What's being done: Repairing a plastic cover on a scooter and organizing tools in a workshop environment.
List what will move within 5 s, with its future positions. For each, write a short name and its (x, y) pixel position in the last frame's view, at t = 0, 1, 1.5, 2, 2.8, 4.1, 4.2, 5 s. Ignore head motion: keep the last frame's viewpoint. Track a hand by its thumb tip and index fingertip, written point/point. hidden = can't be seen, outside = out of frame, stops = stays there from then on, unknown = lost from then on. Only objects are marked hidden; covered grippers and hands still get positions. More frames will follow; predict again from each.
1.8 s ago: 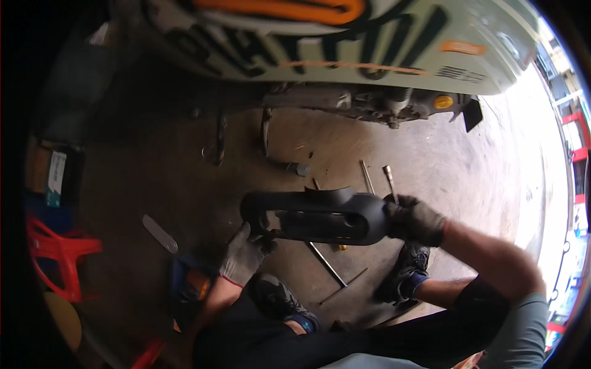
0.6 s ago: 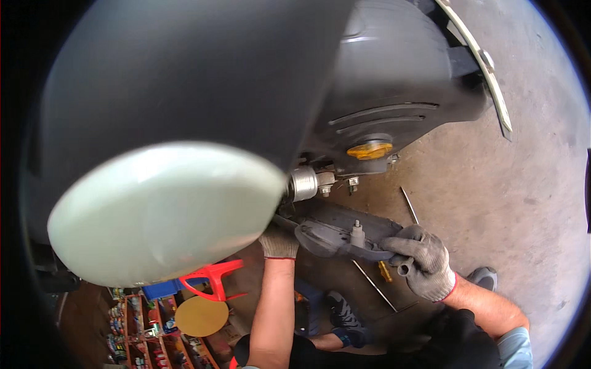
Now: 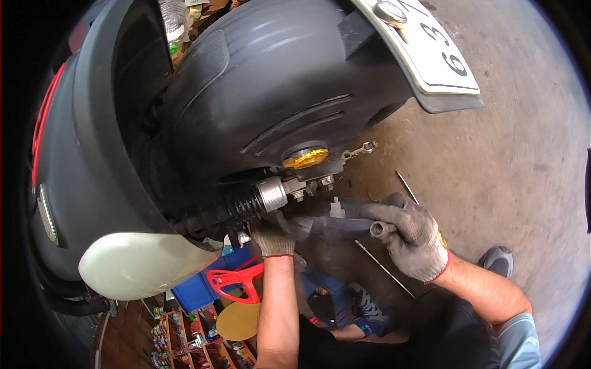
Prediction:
black plastic swingarm cover: (328, 224) (328, 192) (315, 174) (314, 176) (309, 173) (305, 180) (306, 180) (307, 174)
small T-handle socket wrench: (380, 230) (382, 171) (374, 138) (379, 146) (358, 146) (347, 160) (348, 160) (356, 152)
left hand: (249, 210)/(257, 189) (255, 193)/(272, 172) (252, 191)/(271, 169) (247, 191)/(269, 169) (250, 190)/(269, 168) stops
right hand: (378, 232)/(371, 211) (378, 189)/(373, 167) (366, 171)/(372, 144) (366, 169)/(371, 144) (362, 168)/(366, 152) (348, 189)/(352, 159) (348, 189)/(352, 159) (355, 177)/(356, 155)

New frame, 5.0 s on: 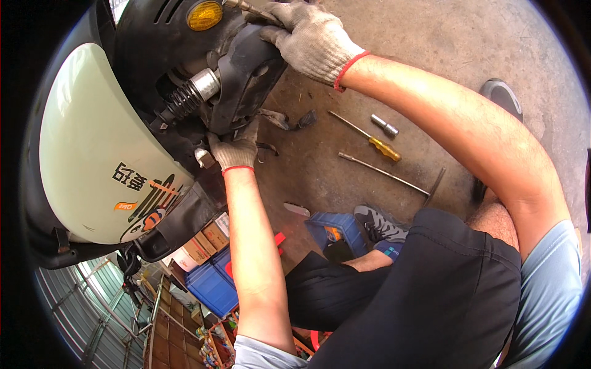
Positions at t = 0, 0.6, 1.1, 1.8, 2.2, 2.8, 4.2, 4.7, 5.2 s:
black plastic swingarm cover: (245, 76) (241, 78) (233, 82) (248, 77) (255, 77) (256, 76) (228, 81) (232, 87) (227, 84)
small T-handle socket wrench: (256, 11) (257, 11) (228, 20) (269, 7) outside (294, 0) (225, 25) (229, 28) (225, 25)
left hand: (213, 125)/(226, 105) (214, 124)/(221, 102) (214, 126)/(220, 103) (215, 135)/(232, 111) (213, 130)/(228, 108) (211, 132)/(229, 112) (208, 119)/(218, 93) stops
right hand: (264, 29)/(261, 17) (262, 24)/(257, 15) (249, 32)/(237, 13) (274, 26)/(258, 1) (289, 20)/(273, 1) (286, 23)/(273, 3) (246, 40)/(229, 23) stops

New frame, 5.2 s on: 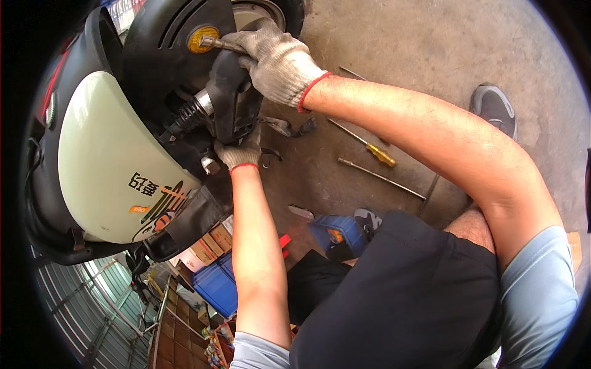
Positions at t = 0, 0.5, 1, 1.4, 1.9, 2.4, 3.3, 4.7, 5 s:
black plastic swingarm cover: (233, 97) (233, 98) (243, 94) (255, 90) (256, 83) (262, 71) (263, 69) (252, 81) (266, 79)
small T-handle socket wrench: (226, 45) (226, 47) (256, 43) (276, 36) (282, 27) (352, 96) (292, 92) (294, 110) (296, 120)
left hand: (218, 128)/(226, 104) (218, 127)/(224, 103) (215, 136)/(224, 112) (220, 136)/(228, 110) (240, 111)/(260, 81) (238, 107)/(252, 77) (236, 93)/(248, 73) (245, 111)/(238, 100) (262, 119)/(250, 101)
right hand: (247, 59)/(230, 42) (245, 59)/(228, 44) (264, 58)/(255, 34) (277, 58)/(263, 31) (280, 50)/(264, 27) (335, 90)/(338, 87) (275, 90)/(284, 90) (284, 105)/(286, 108) (286, 114)/(287, 117)

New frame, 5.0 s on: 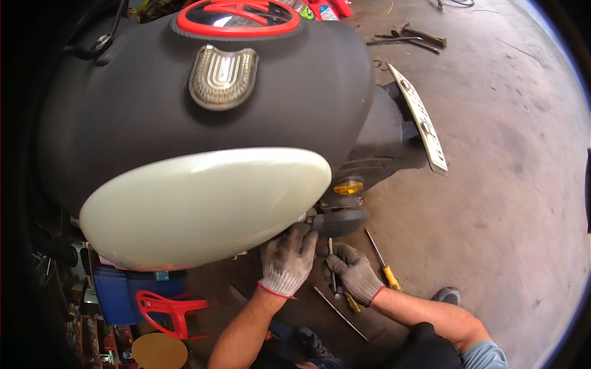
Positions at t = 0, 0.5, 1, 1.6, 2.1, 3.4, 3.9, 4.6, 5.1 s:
black plastic swingarm cover: (332, 222) (338, 226) (339, 223) (316, 220) stops
small T-handle socket wrench: (332, 266) (332, 268) (338, 265) (339, 266) (356, 259) (359, 262) (362, 259) stops
left hand: (309, 249)/(313, 232) (303, 254)/(307, 241) (309, 246)/(312, 234) (318, 253)/(321, 249) (346, 228)/(355, 232) (353, 230)/(364, 240) (352, 229)/(362, 239) stops
right hand: (330, 258)/(324, 256) (330, 260)/(324, 259) (335, 257)/(329, 254) (338, 249)/(330, 250) (370, 262)/(372, 260) (369, 278)/(358, 281) (368, 278)/(369, 271) (373, 282)/(373, 283) (371, 278)/(369, 279)

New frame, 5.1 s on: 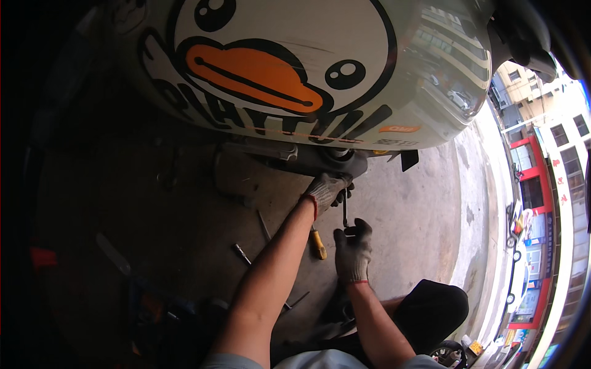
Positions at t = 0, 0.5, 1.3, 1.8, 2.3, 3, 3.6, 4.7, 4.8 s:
right hand: (347, 223)/(340, 226) (349, 224)/(342, 224) (347, 223)/(342, 222) (349, 220)/(335, 218) (353, 219)/(340, 219) (349, 226)/(356, 219) (342, 223)/(347, 215) stops

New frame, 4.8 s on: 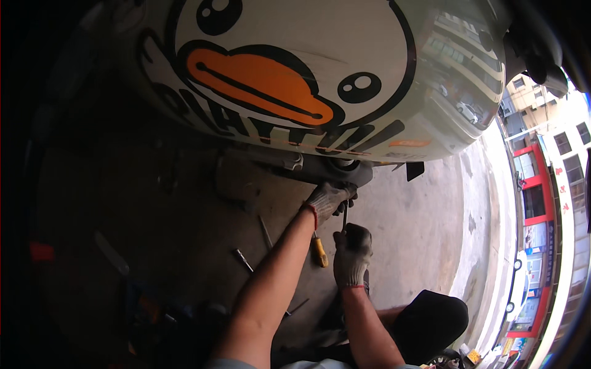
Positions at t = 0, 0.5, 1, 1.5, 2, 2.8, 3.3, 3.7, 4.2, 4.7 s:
right hand: (345, 232)/(347, 227) (347, 231)/(342, 231) (347, 234)/(349, 230) (352, 224)/(343, 227) (349, 216)/(359, 210) (351, 201)/(345, 204) (351, 224)/(343, 227) (352, 218)/(345, 217) (349, 205)/(336, 208) (349, 202)/(340, 207)

